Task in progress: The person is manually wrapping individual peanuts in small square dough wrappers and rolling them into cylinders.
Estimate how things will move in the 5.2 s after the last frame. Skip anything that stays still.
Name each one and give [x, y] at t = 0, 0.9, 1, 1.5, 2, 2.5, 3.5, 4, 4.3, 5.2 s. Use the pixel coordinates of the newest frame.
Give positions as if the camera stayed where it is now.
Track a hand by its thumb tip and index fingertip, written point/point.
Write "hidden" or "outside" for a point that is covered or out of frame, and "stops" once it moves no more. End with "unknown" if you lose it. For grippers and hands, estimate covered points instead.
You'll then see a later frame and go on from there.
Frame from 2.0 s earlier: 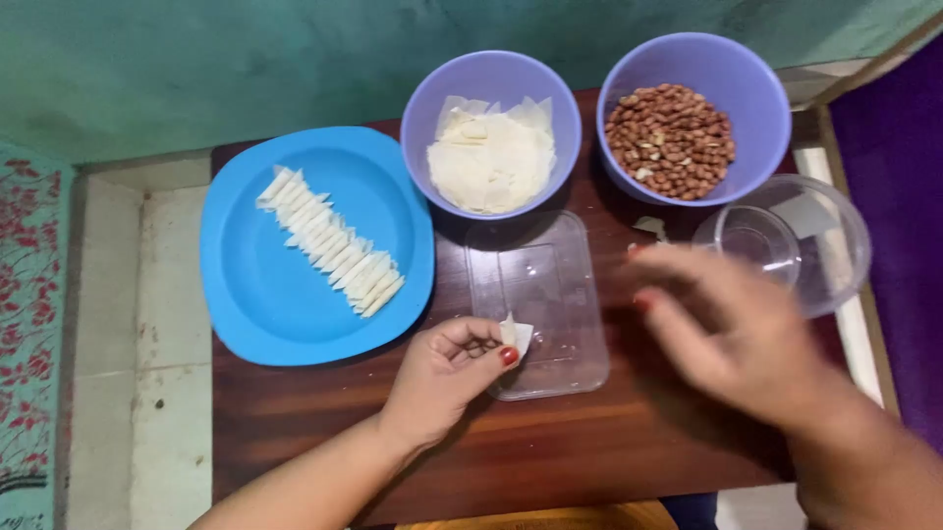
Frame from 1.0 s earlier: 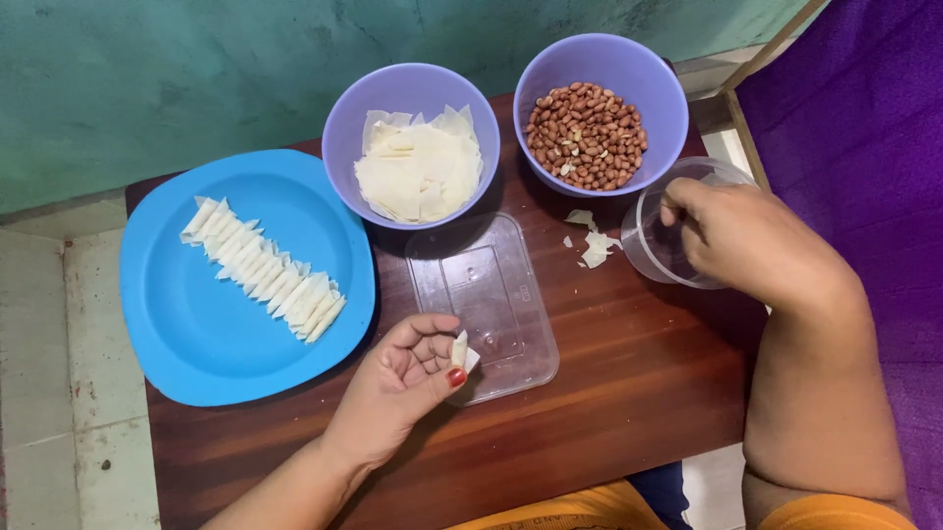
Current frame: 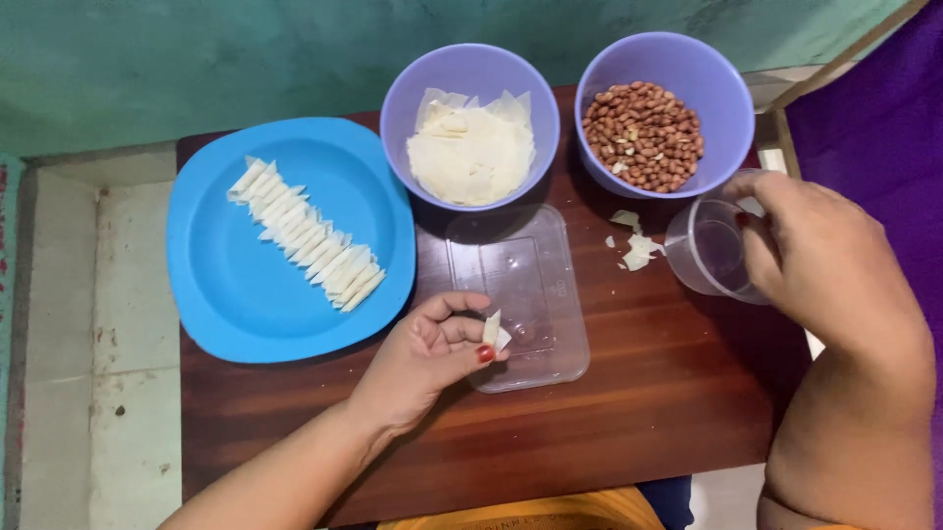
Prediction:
small square dough wrapper: [495, 333] [487, 333] [488, 329] [485, 329] [487, 340] [486, 356] [487, 362] [487, 366] [333, 286] [310, 269]
left hand: [493, 353]/[491, 306] [491, 353]/[489, 294] [485, 350]/[484, 291] [487, 350]/[484, 290] [498, 373]/[488, 301] [483, 354]/[500, 310] [487, 354]/[496, 305] [492, 377]/[507, 331] [340, 294]/[343, 241] [328, 268]/[334, 252]
right hand: [753, 231]/[735, 197] [529, 368]/[520, 363] [517, 383]/[518, 381] [533, 377]/[519, 361] [534, 351]/[516, 335] [490, 378]/[483, 336] [492, 365]/[494, 364] [497, 363]/[502, 362] [503, 353]/[494, 324] [504, 366]/[494, 354]

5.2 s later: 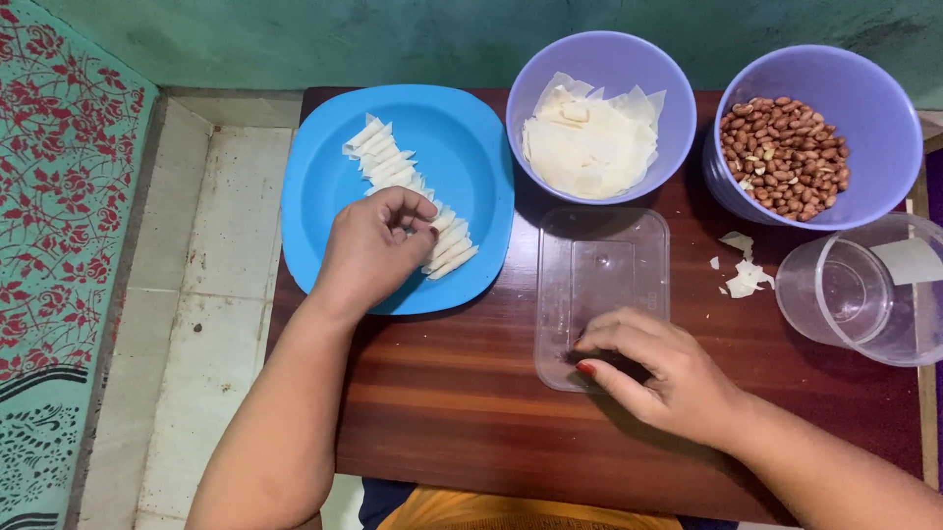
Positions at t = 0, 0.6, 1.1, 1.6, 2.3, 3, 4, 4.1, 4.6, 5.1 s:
small square dough wrapper: [410, 233] [414, 239] hidden hidden hidden [425, 227] [426, 216] [427, 215] [575, 351] [572, 346]
left hand: [427, 234]/[434, 221] [429, 237]/[439, 228] [428, 234]/[440, 227] [428, 232]/[437, 218] [420, 222]/[432, 212] [432, 233]/[428, 226] [413, 222]/[422, 214] [411, 222]/[422, 212] [553, 334]/[572, 272] [378, 250]/[396, 239]
right hand: [588, 365]/[578, 351] [584, 368]/[579, 362] [584, 368]/[578, 365] [585, 371]/[578, 364] [586, 373]/[580, 367] [587, 373]/[582, 367] [593, 372]/[586, 368] [595, 370]/[589, 364] [596, 373]/[610, 291] [602, 354]/[584, 335]

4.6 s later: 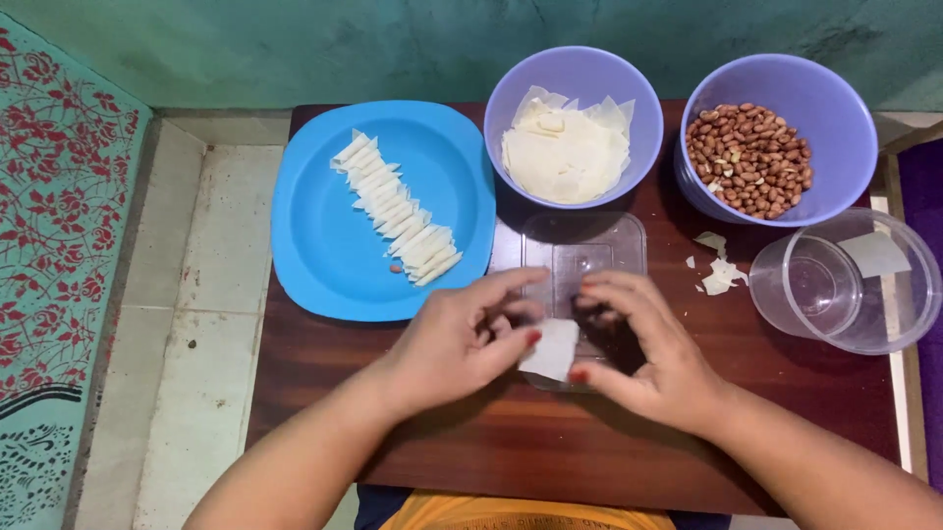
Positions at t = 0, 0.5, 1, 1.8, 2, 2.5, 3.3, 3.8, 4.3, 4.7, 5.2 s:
small square dough wrapper: [550, 349] [553, 347] [561, 340] [573, 329] [578, 322] [575, 321] [582, 288] stops
single reddish peanut: [395, 269] [395, 269] [391, 273] [485, 302] [514, 311] [579, 331] hidden hidden hidden hidden hidden
left hand: [528, 334]/[545, 273] [360, 259]/[377, 248] [389, 272]/[394, 268] [544, 350]/[546, 347] [568, 337]/[566, 335] [545, 324]/[547, 322] [581, 329]/[572, 315] [579, 317]/[574, 307] [574, 318]/[578, 299] stops
right hand: [572, 371]/[582, 291] [581, 354]/[564, 336] [579, 343]/[576, 322] [602, 316]/[588, 306] [601, 314]/[589, 302] [595, 315]/[588, 306] [597, 283]/[594, 263] [601, 279]/[600, 274] [585, 316]/[582, 309] stops

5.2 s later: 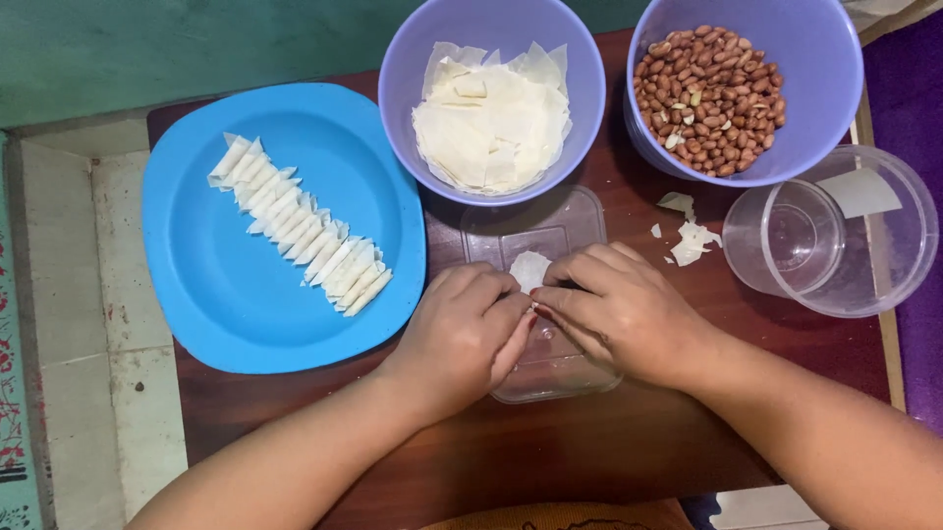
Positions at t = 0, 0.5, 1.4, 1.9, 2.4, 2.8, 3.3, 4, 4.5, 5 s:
left hand: [530, 312]/[529, 301] [529, 306]/[530, 299] [531, 304]/[533, 294] [529, 301]/[529, 295] [530, 302]/[528, 294] [532, 302]/[531, 292] [529, 299]/[529, 289] [530, 291]/[526, 285] [532, 290]/[531, 280] [534, 286]/[530, 278]
right hand: [545, 306]/[540, 299] [546, 308]/[542, 296] [551, 294]/[544, 283] [545, 304]/[548, 296] [549, 301]/[552, 294] [547, 300]/[546, 292] [547, 296]/[551, 289] [547, 296]/[543, 285] [548, 295]/[544, 279] [550, 289]/[549, 279]

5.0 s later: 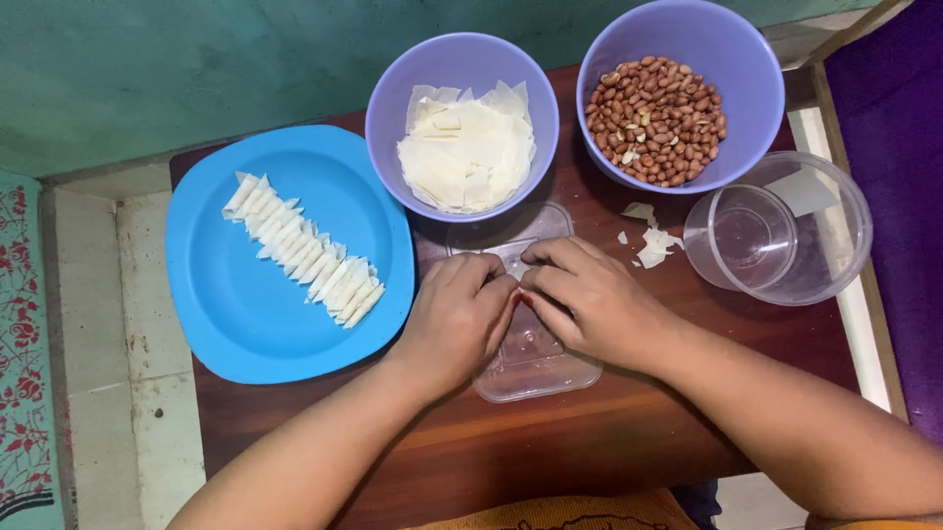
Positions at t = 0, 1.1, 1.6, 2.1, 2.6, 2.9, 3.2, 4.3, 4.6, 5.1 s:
small square dough wrapper: [517, 275] [533, 280] [528, 320] [525, 320] [522, 321] [521, 322] [523, 322] [541, 316] stops
left hand: [513, 292]/[510, 286] [516, 289]/[514, 279] [510, 326]/[517, 317] [496, 328]/[512, 318] [509, 331]/[513, 321] [508, 331]/[514, 321] [512, 331]/[516, 321] [552, 354]/[523, 308] [556, 350]/[524, 297] [558, 348]/[526, 290]
right hand: [527, 294]/[527, 286] [788, 256]/[744, 224] [761, 250]/[714, 233] [642, 339]/[584, 314] [556, 331]/[538, 316] [554, 333]/[535, 314] [555, 334]/[538, 315] [583, 315]/[558, 299] [594, 301]/[568, 291] [596, 296]/[577, 288]

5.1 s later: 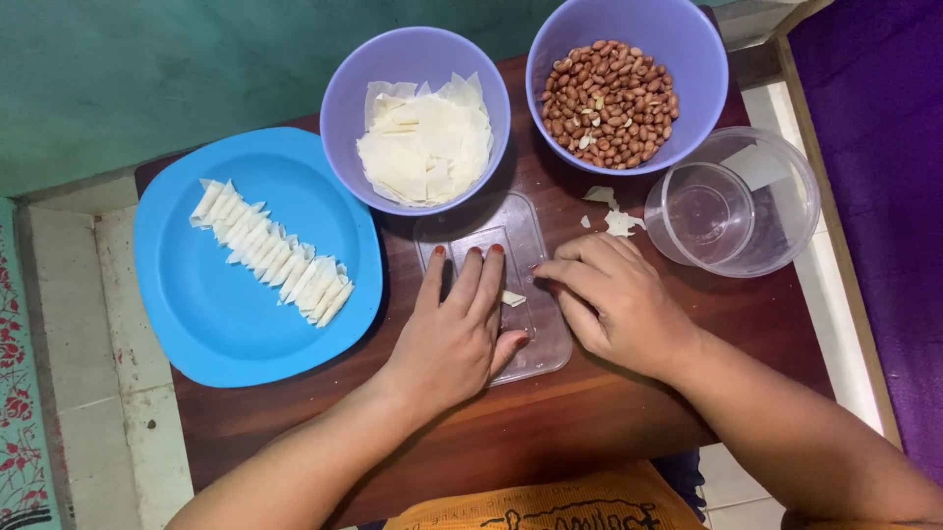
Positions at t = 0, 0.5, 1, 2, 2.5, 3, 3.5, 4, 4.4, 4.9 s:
left hand: [526, 333]/[494, 279] [525, 325]/[504, 262] [520, 318]/[510, 256] [492, 302]/[495, 294] [488, 313]/[491, 308] [492, 320]/[489, 316] [488, 316]/[496, 308] stops
right hand: [557, 280]/[539, 273] [544, 291]/[562, 296] [544, 288]/[558, 297] [541, 292]/[534, 284] [524, 302]/[519, 286] stops

